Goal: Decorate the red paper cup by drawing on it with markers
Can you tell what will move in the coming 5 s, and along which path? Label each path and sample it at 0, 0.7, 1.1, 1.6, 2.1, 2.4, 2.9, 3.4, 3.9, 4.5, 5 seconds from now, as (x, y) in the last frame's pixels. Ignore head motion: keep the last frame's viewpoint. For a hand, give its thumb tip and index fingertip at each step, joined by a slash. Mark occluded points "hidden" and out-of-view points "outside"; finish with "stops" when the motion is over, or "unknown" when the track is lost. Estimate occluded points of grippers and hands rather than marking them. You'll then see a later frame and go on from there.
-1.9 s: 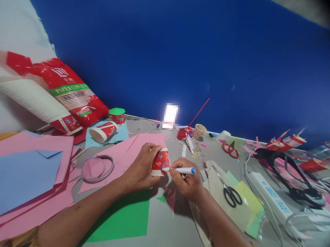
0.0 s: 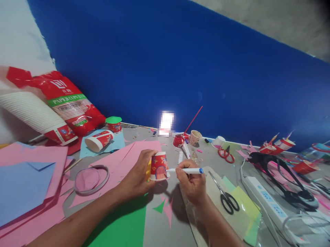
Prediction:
white marker with blue tip: (185, 171) (182, 173) (181, 173) (181, 173) (181, 175) (181, 175) (181, 174) (180, 177) (180, 174) (185, 169) (186, 170)
right hand: (178, 168)/(177, 174) (177, 170)/(175, 177) (175, 170)/(174, 177) (175, 169)/(173, 177) (175, 171)/(174, 179) (174, 171)/(173, 179) (174, 172)/(173, 179) (173, 175)/(174, 184) (174, 172)/(173, 180) (178, 167)/(178, 173) (178, 168)/(178, 173)

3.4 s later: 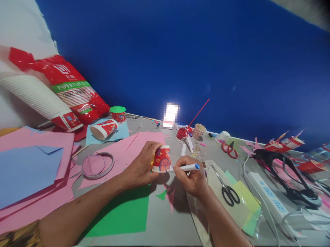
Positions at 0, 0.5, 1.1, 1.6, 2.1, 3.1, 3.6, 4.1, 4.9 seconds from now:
white marker with blue tip: (184, 168) (184, 165) (189, 161) (189, 161) (184, 166) (182, 168) (184, 167) (185, 165) (188, 163)
left hand: (158, 170)/(165, 147) (163, 172)/(166, 148) (162, 168)/(165, 145) (159, 168)/(164, 145) (160, 169)/(163, 146) (163, 168)/(163, 145) stops
right hand: (176, 165)/(177, 174) (177, 162)/(177, 170) (182, 158)/(181, 164) (181, 159)/(181, 164) (178, 162)/(177, 169) (175, 165)/(172, 170) (177, 163)/(173, 167) (178, 160)/(175, 165) (181, 158)/(178, 162)

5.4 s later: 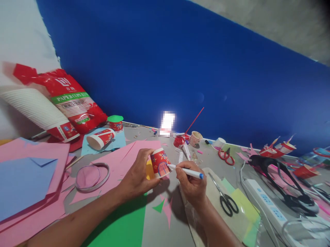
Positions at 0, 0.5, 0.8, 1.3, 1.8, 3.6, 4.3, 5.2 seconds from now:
white marker with blue tip: (186, 171) (189, 167) (180, 172) (178, 174) (179, 174) hidden (175, 153) (183, 153)
left hand: (163, 175)/(158, 152) (156, 171)/(156, 149) (160, 174)/(159, 151) stops
right hand: (179, 166)/(176, 171) (183, 163)/(180, 168) (175, 170)/(173, 173) (172, 170)/(170, 175) (173, 170)/(171, 178) unknown

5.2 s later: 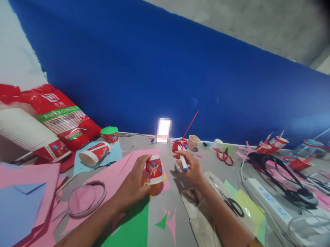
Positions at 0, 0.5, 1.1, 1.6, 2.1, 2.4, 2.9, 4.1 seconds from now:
white marker with blue tip: (183, 160) (168, 171) stops
white marker with red tip: (185, 153) (185, 153) (182, 148) (181, 171) (174, 184) (171, 187) stops
left hand: (154, 180)/(151, 156) (148, 174)/(145, 154) (150, 175)/(146, 154) (157, 180)/(151, 156) (156, 180)/(153, 157) (156, 181)/(154, 158) (155, 181)/(154, 158) (153, 182)/(154, 158)
right hand: (177, 162)/(174, 154) (177, 164)/(172, 160) (181, 152)/(181, 150) (183, 189)/(171, 166) (167, 183)/(166, 185) (164, 187)/(163, 189) stops

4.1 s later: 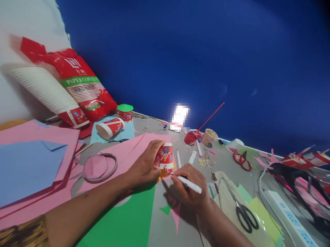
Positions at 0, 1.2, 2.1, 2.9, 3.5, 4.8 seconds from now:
red paper cup: (164, 156) (164, 155) (164, 154) (164, 155) (164, 155) (171, 156)
white marker with red tip: (186, 181) (191, 175) (191, 175) (192, 175) (190, 177) (190, 171)
left hand: (162, 167)/(167, 144) (159, 166)/(162, 140) (163, 167)/(162, 141) (166, 167)/(163, 141) (168, 168)/(163, 141) (170, 171)/(167, 143)
right hand: (175, 175)/(174, 178) (184, 170)/(182, 173) (184, 171)/(181, 173) (185, 172)/(183, 174) (183, 174)/(182, 176) (186, 167)/(183, 171)

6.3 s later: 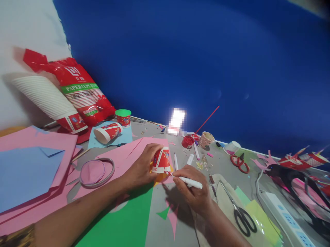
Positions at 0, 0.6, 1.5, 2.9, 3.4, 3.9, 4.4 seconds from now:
white marker with red tip: (185, 180) (188, 178) (193, 174) (190, 175) (193, 175) (193, 173) (190, 168)
right hand: (177, 176)/(172, 178) (179, 174)/(175, 177) (185, 169)/(181, 174) (185, 172)/(182, 176) (186, 171)/(183, 176) (186, 170)/(183, 176) (180, 170)/(182, 164)

